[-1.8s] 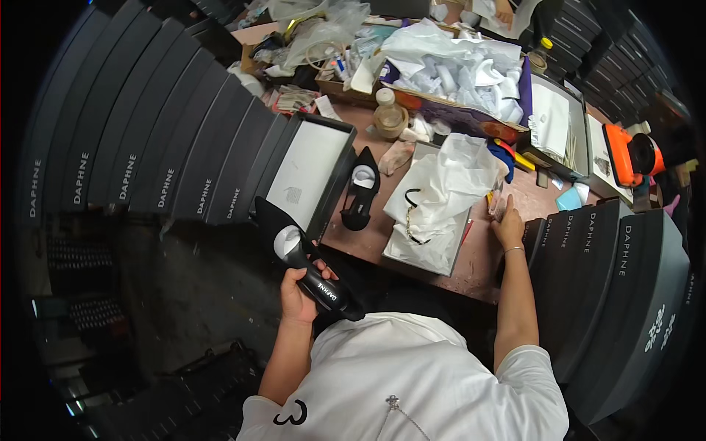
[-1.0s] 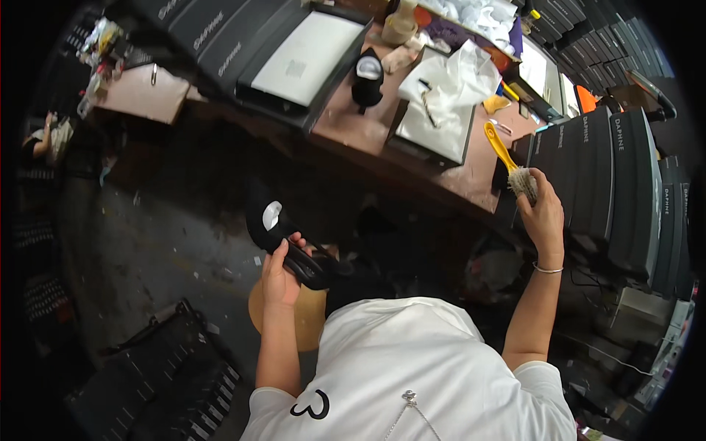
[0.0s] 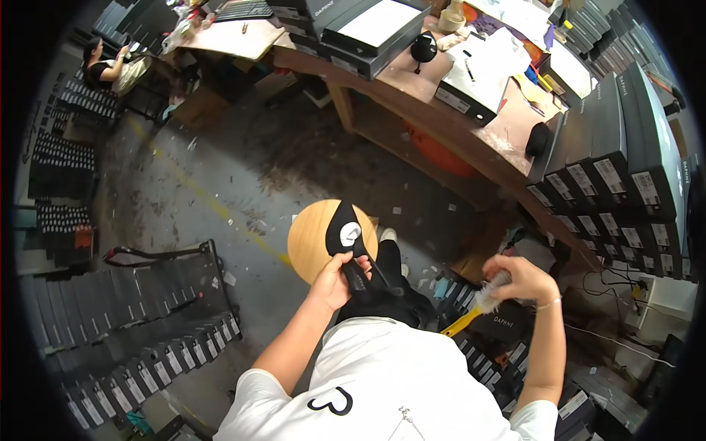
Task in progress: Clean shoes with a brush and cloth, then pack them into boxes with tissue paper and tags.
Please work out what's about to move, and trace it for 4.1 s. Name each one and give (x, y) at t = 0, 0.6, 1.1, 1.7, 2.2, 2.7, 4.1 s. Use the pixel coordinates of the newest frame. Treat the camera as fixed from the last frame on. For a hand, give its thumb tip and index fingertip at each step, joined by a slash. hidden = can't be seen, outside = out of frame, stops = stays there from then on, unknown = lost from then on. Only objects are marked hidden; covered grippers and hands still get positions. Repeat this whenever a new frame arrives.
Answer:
black pointed high-heel shoe: (355, 251) (327, 261) (283, 272) (278, 308) (275, 306) (255, 289) (253, 310)
yellow-handled brush: (477, 308) (417, 294) (277, 302) (322, 271) (350, 256) (298, 287) (293, 292)
left hand: (348, 253)/(359, 254) (305, 255)/(324, 257) (263, 269)/(279, 268) (258, 292)/(275, 295) (254, 280)/(277, 315) (261, 283)/(265, 288) (246, 278)/(243, 239)
right hand: (497, 294)/(488, 271) (412, 311)/(412, 299) (312, 308)/(299, 290) (341, 295)/(334, 282) (358, 286)/(356, 261) (310, 312)/(307, 291) (260, 317)/(266, 301)

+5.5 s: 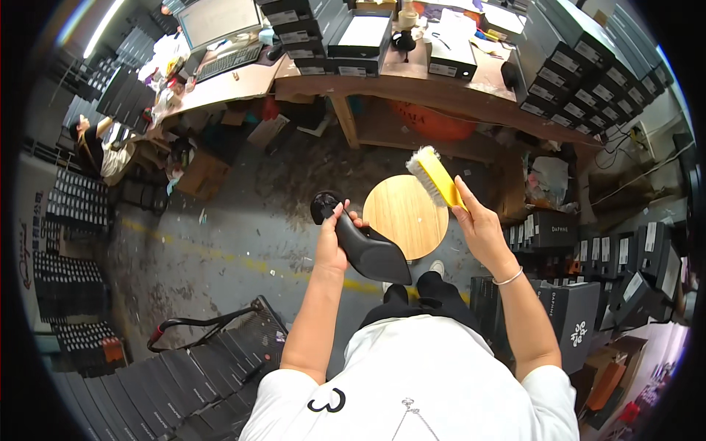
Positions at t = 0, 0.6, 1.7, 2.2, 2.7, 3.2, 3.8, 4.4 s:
black pointed high-heel shoe: (359, 243) (355, 255) (370, 240) (363, 194) (401, 139) (440, 46) (446, 39) (446, 39)
yellow-handled brush: (443, 185) (371, 239) (369, 261) (477, 203) (509, 191) (526, 207) (515, 223) (552, 213)
left hand: (340, 204)/(348, 203) (343, 209)/(347, 214) (349, 204)/(358, 211) (339, 152)/(345, 155) (405, 77)/(408, 74) (479, 47)/(489, 26) (519, 170)/(522, 169) (469, 185)/(460, 183)
right hand: (457, 208)/(459, 180) (394, 262)/(387, 237) (389, 281)/(385, 252) (487, 228)/(491, 203) (515, 209)/(517, 191) (528, 216)/(529, 212) (512, 228)/(520, 220) (548, 208)/(548, 208)

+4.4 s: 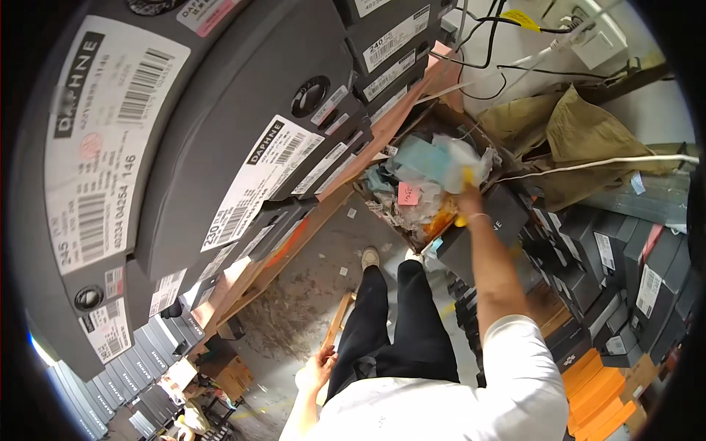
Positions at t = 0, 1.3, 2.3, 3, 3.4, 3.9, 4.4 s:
black pointed high-heel shoe: (171, 293) (171, 293) (183, 313) (170, 316) (161, 323) (175, 287) (160, 289)
yellow-handled brush: (467, 187) (261, 279) (139, 261) (127, 274) (130, 279) (146, 232) (146, 245)
small clear bottle with white cap: (144, 245) (144, 245) (144, 245) (144, 245) (144, 245) (144, 245) (139, 258)
left hand: (335, 355)/(331, 349) (166, 299)/(151, 292) (141, 341)/(133, 307) (154, 313)/(164, 301) (151, 319)/(158, 298) (180, 288)/(172, 281) (147, 255)/(152, 260)
right hand: (457, 190)/(458, 185) (258, 300)/(262, 283) (140, 277)/(148, 269) (130, 289)/(128, 266) (136, 278)/(124, 268) (148, 234)/(144, 223) (151, 249)/(149, 238)

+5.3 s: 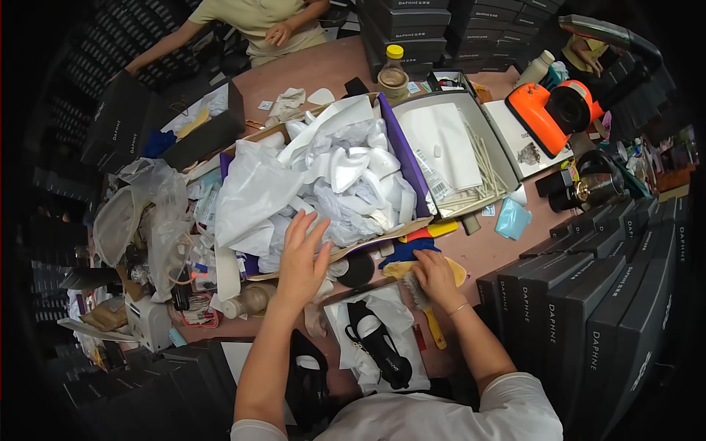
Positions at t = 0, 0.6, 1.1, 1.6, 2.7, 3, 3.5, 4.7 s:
bunch of crumpled white tissue paper: (265, 198) (246, 210) (275, 215) (196, 189) (284, 210) (280, 206) (263, 213) (266, 216)
left hand: (329, 250)/(323, 223) (224, 190)/(232, 182) (231, 198)/(242, 192) (164, 202)/(179, 182) (315, 239)/(317, 237) (309, 239)/(307, 235) (302, 236)/(300, 232) (371, 326)/(370, 305)
right hand: (417, 268)/(418, 251) (418, 264)/(419, 252) (361, 238)/(354, 214) (378, 205)/(365, 184) (346, 172)/(348, 135) (301, 233)/(299, 223) (308, 230)/(302, 209) (426, 266)/(426, 256)

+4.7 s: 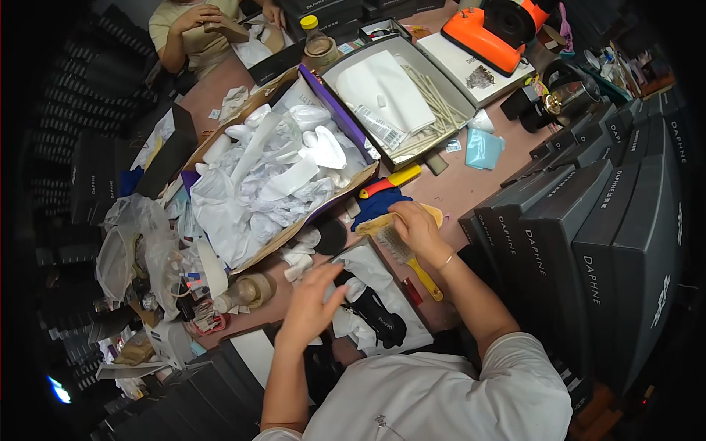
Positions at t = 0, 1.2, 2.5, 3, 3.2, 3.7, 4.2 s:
black pointed high-heel shoe: (370, 306) (360, 300) (383, 319) stops
black ankle strap with metal chain: (349, 303) (349, 303) (350, 370) (389, 396) (372, 398) (344, 390) (343, 384)
dark blue cloth: (378, 205) (413, 197) stops
left hand: (345, 289)/(339, 268) (347, 353)/(345, 344) (349, 384)/(357, 374) (369, 401)/(374, 391) (317, 412)/(319, 404) (292, 405)/(293, 398) (292, 394)/(294, 387)
right hand: (395, 216)/(393, 206) (388, 346)/(375, 320) (437, 333)/(431, 309) (408, 405)/(395, 397) (423, 389)/(419, 384) (405, 384)/(391, 380) (400, 393)/(384, 382)

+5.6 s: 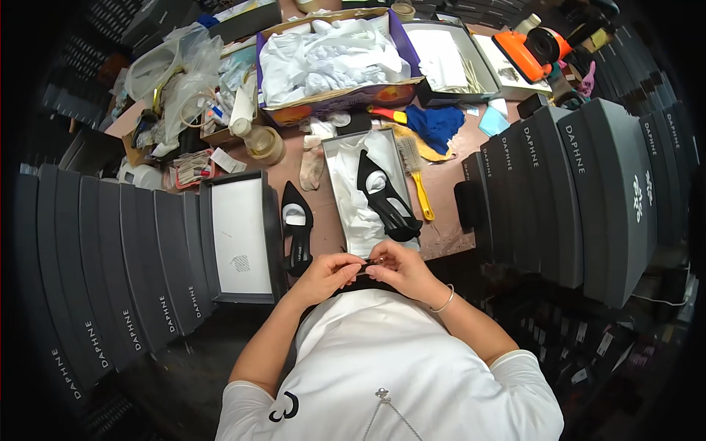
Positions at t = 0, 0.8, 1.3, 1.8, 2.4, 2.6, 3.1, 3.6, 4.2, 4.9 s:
black pointed high-heel shoe: (383, 196) (385, 196) (377, 198) (374, 192) (376, 196) (376, 196) (376, 196) (375, 195) (374, 207) (413, 205)
black ankle strap with metal chain: (367, 265) (424, 242) (392, 239) (393, 240) (404, 239) (408, 233) (396, 220) (387, 227) (377, 225) hidden
left hand: (358, 267)/(364, 264) (406, 235)/(407, 223) (387, 242)/(380, 231) (391, 239)/(389, 235) (367, 236)/(368, 237) (339, 232)/(342, 232) (349, 200)/(350, 201) (360, 207)/(358, 196) (365, 189)/(358, 149) (379, 192)/(398, 189)
right hand: (370, 270)/(372, 259) (434, 235)/(432, 227) (404, 243)/(403, 233) (397, 243)/(381, 210) (419, 245)/(405, 219) (431, 233)/(428, 224) (402, 212)/(399, 196) (379, 240)/(390, 205) (381, 272)/(386, 254) (460, 238)/(440, 232)

